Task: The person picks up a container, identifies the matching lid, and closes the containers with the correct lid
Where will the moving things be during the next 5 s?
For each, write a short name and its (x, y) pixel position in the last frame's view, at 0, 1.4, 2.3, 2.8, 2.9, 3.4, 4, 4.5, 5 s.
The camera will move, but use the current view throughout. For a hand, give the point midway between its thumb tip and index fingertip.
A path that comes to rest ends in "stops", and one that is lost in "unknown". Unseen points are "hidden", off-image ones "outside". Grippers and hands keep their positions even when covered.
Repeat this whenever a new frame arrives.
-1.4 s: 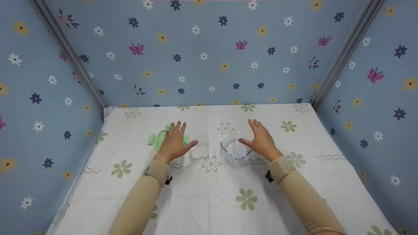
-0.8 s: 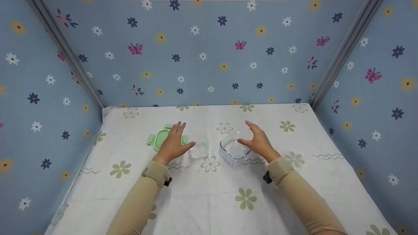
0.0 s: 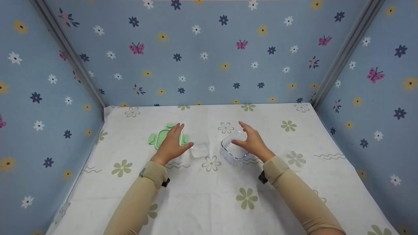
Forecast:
left hand: (183, 131) (183, 134) (184, 135) (184, 135) (185, 134) (186, 135) (187, 139) stops
right hand: (231, 128) (221, 131) (215, 133) (212, 133) (211, 133) (207, 134) (203, 138) stops

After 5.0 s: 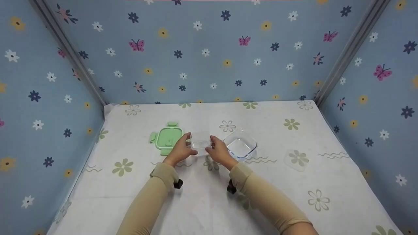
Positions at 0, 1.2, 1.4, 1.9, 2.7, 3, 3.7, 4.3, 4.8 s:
small clear plastic container: (201, 144) (202, 144) (203, 144) (206, 145) (211, 147) (212, 148) (214, 152) (217, 155) (220, 160)
left hand: (190, 139) (191, 141) (192, 141) (195, 143) (200, 146) (201, 147) (204, 148) (207, 152) (209, 157)
right hand: (204, 139) (204, 142) (206, 142) (209, 144) (213, 147) (214, 147) (219, 146) (223, 149) (226, 155)

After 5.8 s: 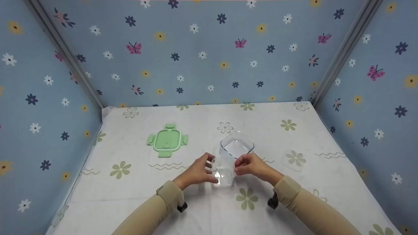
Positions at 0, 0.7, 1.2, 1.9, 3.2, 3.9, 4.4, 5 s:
right hand: (230, 165) (231, 169) (231, 169) (231, 169) (239, 148) (247, 140) (253, 136) (263, 135)

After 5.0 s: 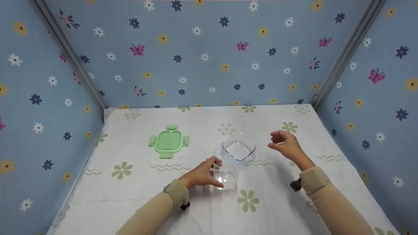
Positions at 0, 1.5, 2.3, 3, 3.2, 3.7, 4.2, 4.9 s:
right hand: (264, 137) (290, 143) (301, 149) (305, 155) (304, 157) (304, 158) (301, 159) (297, 159)

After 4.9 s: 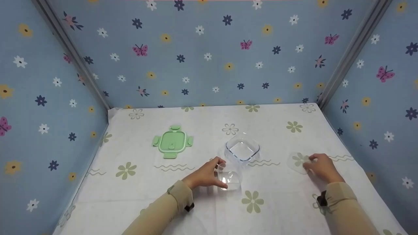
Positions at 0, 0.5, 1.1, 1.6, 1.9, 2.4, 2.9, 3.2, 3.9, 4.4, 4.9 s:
translucent square plastic lid: (299, 163) (299, 163) (299, 162) (298, 162) (297, 162) (297, 162) (297, 162) (297, 159) (293, 152) (288, 146) (281, 143)
left hand: (222, 172) (222, 172) (222, 172) (222, 172) (222, 172) (222, 172) (222, 171) (222, 170) (218, 161) (215, 152) (214, 145)
right hand: (302, 159) (300, 159) (300, 157) (300, 156) (300, 156) (300, 155) (299, 154) (299, 152) (295, 146) (288, 142) (281, 140)

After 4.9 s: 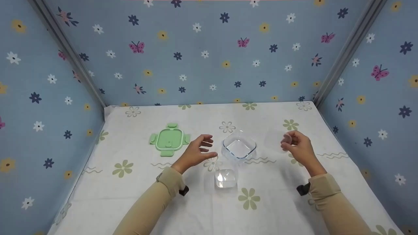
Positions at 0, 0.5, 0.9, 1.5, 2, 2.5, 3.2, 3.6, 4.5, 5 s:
translucent square plastic lid: (277, 141) (270, 139) (265, 138) (256, 138) (245, 142) (237, 144) (233, 145) stops
left hand: (211, 142) (212, 138) (213, 136) (216, 134) (221, 137) (225, 139) (223, 141) (220, 142) (221, 144) (224, 146)
right hand: (277, 138) (271, 136) (265, 134) (256, 133) (245, 138) (237, 140) (234, 142) (233, 137) (233, 142) (233, 140)

